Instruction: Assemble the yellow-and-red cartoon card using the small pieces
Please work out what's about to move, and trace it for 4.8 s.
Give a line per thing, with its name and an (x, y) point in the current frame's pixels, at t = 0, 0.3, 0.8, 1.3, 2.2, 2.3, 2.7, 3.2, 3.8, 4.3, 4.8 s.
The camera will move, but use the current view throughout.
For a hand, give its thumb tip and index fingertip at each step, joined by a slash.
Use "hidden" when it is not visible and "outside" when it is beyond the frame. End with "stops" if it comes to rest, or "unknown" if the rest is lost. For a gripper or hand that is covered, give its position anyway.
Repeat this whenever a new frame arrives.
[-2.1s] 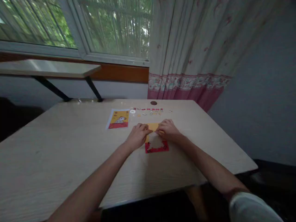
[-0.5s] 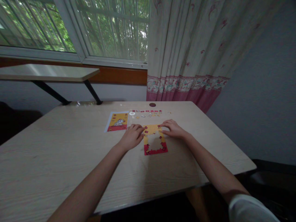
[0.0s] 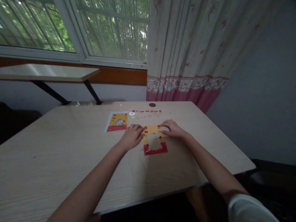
yellow-and-white puzzle piece: (158, 115) (158, 115) (158, 115) (158, 115) (158, 115) (158, 115) (158, 115) (158, 115) (164, 121) (162, 126) (153, 134)
left hand: (144, 134)/(145, 130) (144, 135)/(146, 130) (144, 134)/(146, 130) (144, 134)/(146, 130) (144, 135)/(145, 130) (144, 135)/(145, 130) (144, 135)/(145, 130) (144, 135)/(145, 130) (144, 135)/(146, 130) (144, 134)/(147, 130) (150, 133)/(152, 134)
right hand: (161, 132)/(159, 126) (161, 132)/(159, 126) (161, 132)/(159, 126) (161, 132)/(159, 127) (170, 117)/(169, 114) (169, 118)/(168, 115) (168, 119)/(168, 116) (163, 118)/(162, 116) (165, 124)/(164, 122) (163, 125)/(162, 122) (155, 132)/(154, 129)

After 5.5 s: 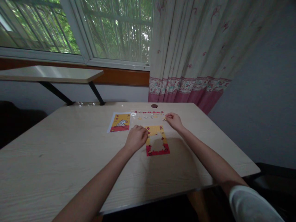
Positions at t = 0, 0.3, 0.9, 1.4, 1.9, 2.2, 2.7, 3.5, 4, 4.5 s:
yellow puzzle piece: (140, 118) (140, 118) (143, 118) (145, 121) (155, 135) (155, 134) (155, 133) (159, 133) stops
left hand: (147, 133)/(148, 134) (146, 133)/(146, 135) (146, 133)/(146, 135) (146, 133)/(147, 135) (153, 137)/(155, 138) (151, 133)/(153, 135) (152, 132)/(153, 133) (146, 133)/(147, 131) stops
right hand: (166, 117)/(165, 117) (166, 116)/(164, 116) (143, 118)/(143, 116) (145, 122)/(145, 122) (157, 134)/(155, 132) (156, 133)/(156, 129) (157, 134)/(157, 130) (160, 135)/(159, 132) (159, 134)/(159, 133) (161, 132)/(160, 131)

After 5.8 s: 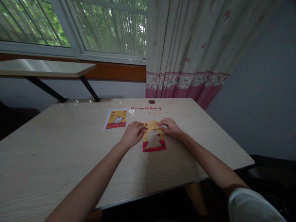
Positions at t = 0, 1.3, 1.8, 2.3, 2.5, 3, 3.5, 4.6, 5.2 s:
left hand: (145, 130)/(147, 129) (153, 135)/(154, 132) (147, 130)/(149, 126) (148, 130)/(149, 126) (150, 131)/(152, 125) (153, 132)/(154, 127) (154, 134)/(156, 130) (156, 129)/(158, 126) (156, 129)/(159, 126)

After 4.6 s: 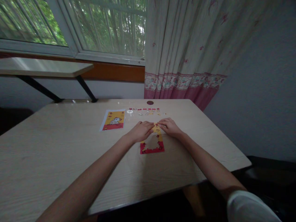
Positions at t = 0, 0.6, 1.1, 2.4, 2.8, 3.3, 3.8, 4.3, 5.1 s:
left hand: (154, 130)/(156, 127) (155, 130)/(157, 127) (148, 129)/(154, 127) (144, 129)/(151, 128) (141, 127)/(146, 126) (141, 130)/(148, 132) (139, 129)/(145, 131) (140, 130)/(146, 131) (142, 130)/(146, 129)
right hand: (159, 126)/(157, 124) (158, 124)/(158, 123) (159, 127)/(157, 126) (156, 130)/(155, 126) (157, 127)/(154, 124) (154, 132)/(151, 131) (156, 129)/(153, 127) (152, 130)/(148, 127) (159, 128)/(156, 125)

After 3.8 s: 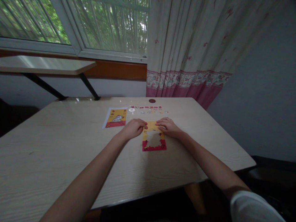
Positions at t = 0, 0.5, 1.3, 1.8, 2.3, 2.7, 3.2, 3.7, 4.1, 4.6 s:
left hand: (141, 127)/(147, 129) (142, 128)/(148, 129) (144, 128)/(148, 127) (145, 127)/(148, 125) (154, 126)/(159, 124) (153, 126)/(159, 124) (154, 125)/(160, 124) (154, 126)/(159, 125) (148, 126)/(156, 125) (137, 129)/(144, 127)
right hand: (158, 127)/(155, 125) (153, 128)/(150, 125) (161, 127)/(158, 123) (162, 122)/(159, 119) (162, 123)/(160, 123) (162, 123)/(159, 121) (160, 121)/(160, 121) (160, 122)/(160, 117) (160, 122)/(160, 117) (162, 119)/(159, 118)

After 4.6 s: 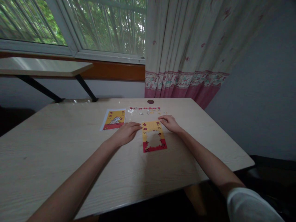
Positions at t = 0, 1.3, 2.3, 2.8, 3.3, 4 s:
white puzzle piece with red marks: (135, 109) (135, 109) (134, 108) (131, 108) (136, 108) (147, 121)
left hand: (136, 130)/(142, 128) (138, 136)/(146, 132) (138, 136)/(145, 134) (138, 137)/(145, 134) (138, 137)/(145, 134) (142, 129)/(145, 128)
right hand: (161, 120)/(158, 119) (160, 129)/(158, 123) (134, 109)/(135, 108) (134, 109)/(134, 108) (137, 109)/(137, 108) (149, 122)/(149, 120)

